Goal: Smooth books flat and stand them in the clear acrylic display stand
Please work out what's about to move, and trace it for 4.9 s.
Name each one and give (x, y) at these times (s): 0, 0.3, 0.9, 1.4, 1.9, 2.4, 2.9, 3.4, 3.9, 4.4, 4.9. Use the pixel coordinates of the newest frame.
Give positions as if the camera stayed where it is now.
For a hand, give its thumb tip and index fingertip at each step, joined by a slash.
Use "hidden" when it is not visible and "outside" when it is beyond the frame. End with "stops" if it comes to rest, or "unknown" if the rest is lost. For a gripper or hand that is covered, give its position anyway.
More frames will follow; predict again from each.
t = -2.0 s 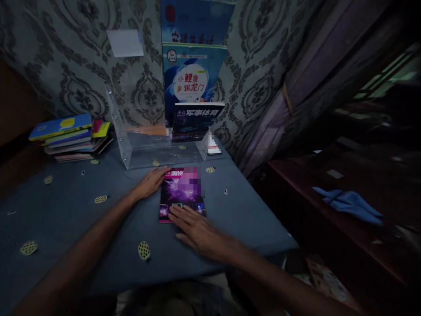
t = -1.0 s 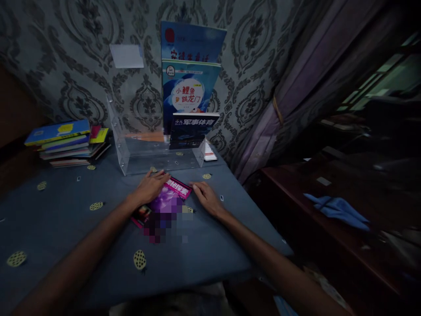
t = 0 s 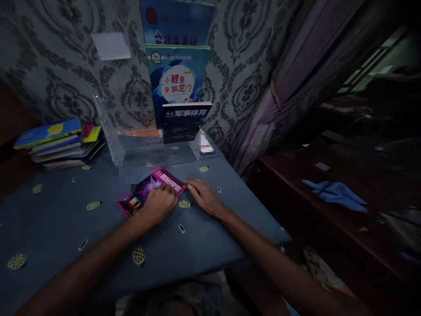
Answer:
purple and magenta book: (151, 195) (153, 198) (161, 189) (161, 191) (160, 193) (165, 190) (170, 173) (171, 171) (172, 169) (177, 196) (177, 196)
left hand: (175, 196)/(173, 195) (160, 189)/(161, 183) (169, 206)/(168, 194) (175, 212)/(175, 200) (148, 185)/(146, 174) (154, 182)/(155, 171) (155, 174)/(151, 157) (157, 177)/(154, 161) (156, 178)/(159, 167) (157, 195)/(171, 186) (157, 195)/(171, 186)
right hand: (188, 185)/(180, 180) (184, 193)/(176, 190) (175, 178)/(168, 173) (186, 202)/(175, 197) (175, 198)/(170, 191) (176, 192)/(177, 173) (188, 179)/(187, 176) (188, 177)/(187, 177) (191, 176)/(187, 172) (193, 188)/(179, 186) (170, 181)/(161, 174)

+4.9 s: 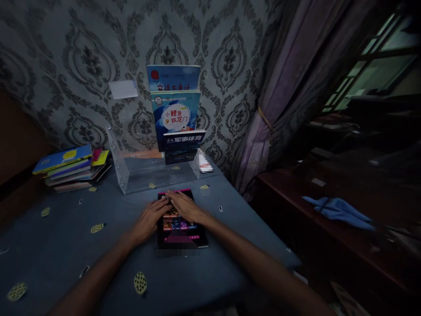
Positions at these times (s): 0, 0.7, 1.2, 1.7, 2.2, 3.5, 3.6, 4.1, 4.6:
left hand: (159, 216)/(173, 206) (149, 211)/(164, 199) (145, 233)/(164, 229) (149, 229)/(169, 223) (178, 202)/(191, 198) (151, 250)/(167, 244) (149, 249)/(166, 243) (155, 235)/(168, 230) (160, 206)/(168, 198)
right hand: (172, 201)/(163, 194) (187, 201)/(180, 193) (187, 201)/(179, 194) (188, 195)/(182, 188) (191, 187)/(185, 183) (149, 284)/(153, 234) (157, 293)/(160, 240) (195, 267)/(183, 247) (185, 224)/(178, 213)

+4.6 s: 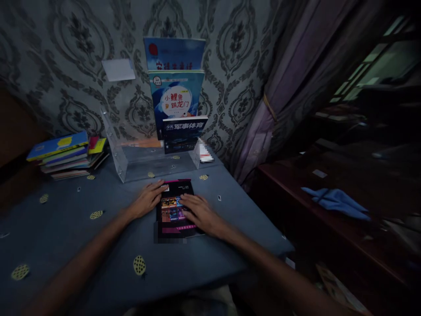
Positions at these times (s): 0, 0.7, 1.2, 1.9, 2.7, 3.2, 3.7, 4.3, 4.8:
purple and magenta book: (178, 207) (184, 255) (183, 236) (185, 129) (181, 133) stops
left hand: (159, 194)/(167, 187) (159, 239)/(176, 227) (154, 224)/(165, 214) (164, 140)/(167, 140) (164, 136)/(163, 139) (164, 136)/(164, 139) (165, 136)/(165, 139) (166, 138)/(165, 141) (166, 141)/(166, 141)
right hand: (183, 212)/(177, 201) (212, 278)/(194, 258) (212, 238)/(202, 219) unknown

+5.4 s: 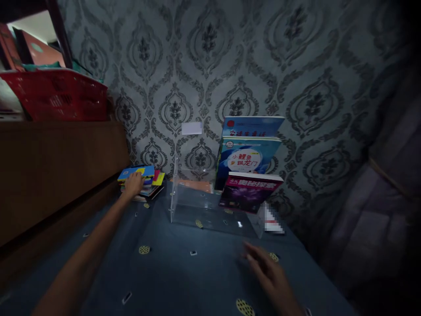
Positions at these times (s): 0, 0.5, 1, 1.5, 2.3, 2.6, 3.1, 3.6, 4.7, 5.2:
blue book with yellow patch: (137, 173) (137, 173) (137, 174) (132, 188) (205, 292) (220, 281) stops
left hand: (144, 178)/(143, 176) (149, 178)/(145, 176) (149, 180)/(148, 176) (129, 199)/(141, 192) (181, 303)/outside (192, 290)/(224, 301) (194, 254)/(199, 242) (194, 255)/(200, 243) (227, 268)/(237, 258) (233, 293)/(246, 286)
right hand: (248, 256)/(242, 244) (238, 262)/(233, 256) (236, 260)/(231, 258) (233, 262)/(229, 260) (235, 268)/(226, 262) (240, 267)/(231, 260) (201, 257)/(194, 240) (207, 255)/(205, 236) (233, 239)/(223, 231) (233, 240)/(223, 232)

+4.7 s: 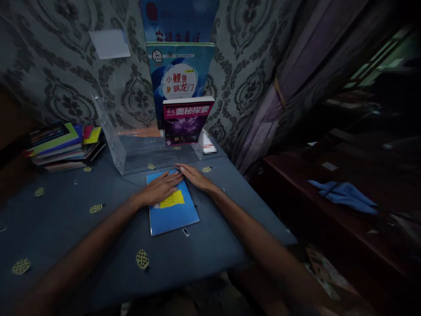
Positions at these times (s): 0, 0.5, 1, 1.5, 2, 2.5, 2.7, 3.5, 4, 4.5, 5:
blue book with yellow patch: (170, 200) (170, 200) (170, 198) (171, 199) (171, 200) (171, 202) (171, 202) (172, 201) (169, 201) (154, 205) (155, 200)
left hand: (177, 189)/(184, 179) (181, 201)/(190, 193) (186, 218)/(197, 209) (187, 220)/(197, 211) (184, 216)/(194, 207) (148, 179)/(155, 171) (146, 180)/(155, 171) (147, 181)/(156, 174) (150, 180)/(157, 176) (179, 189)/(178, 181) (184, 201)/(183, 190)
right hand: (179, 167)/(172, 164) (179, 168)/(172, 165) (179, 169)/(172, 166) (178, 171)/(171, 167) (177, 178)/(170, 172) (163, 187)/(158, 180) (146, 195)/(144, 184) (158, 237)/(151, 214) (185, 232)/(182, 207) (157, 270)/(148, 247) (194, 180)/(186, 179)

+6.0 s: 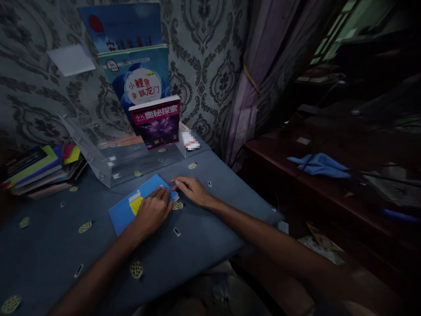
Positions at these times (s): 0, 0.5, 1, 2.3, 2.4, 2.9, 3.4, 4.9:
blue book with yellow patch: (143, 205) (142, 205) (142, 206) (141, 207) (142, 206) (149, 198) stops
left hand: (171, 200)/(170, 192) (171, 200)/(171, 192) (171, 200)/(171, 192) (164, 194)/(166, 184) (160, 191)/(162, 181) (157, 190)/(157, 180) (167, 216)/(168, 201) (139, 192)/(142, 185)
right hand: (175, 181)/(167, 182) (176, 182)/(168, 183) (175, 183)/(170, 189) (171, 189)/(164, 188) (167, 183)/(160, 181) (160, 175)/(152, 171) (165, 181)/(155, 178) (169, 207)/(169, 213)

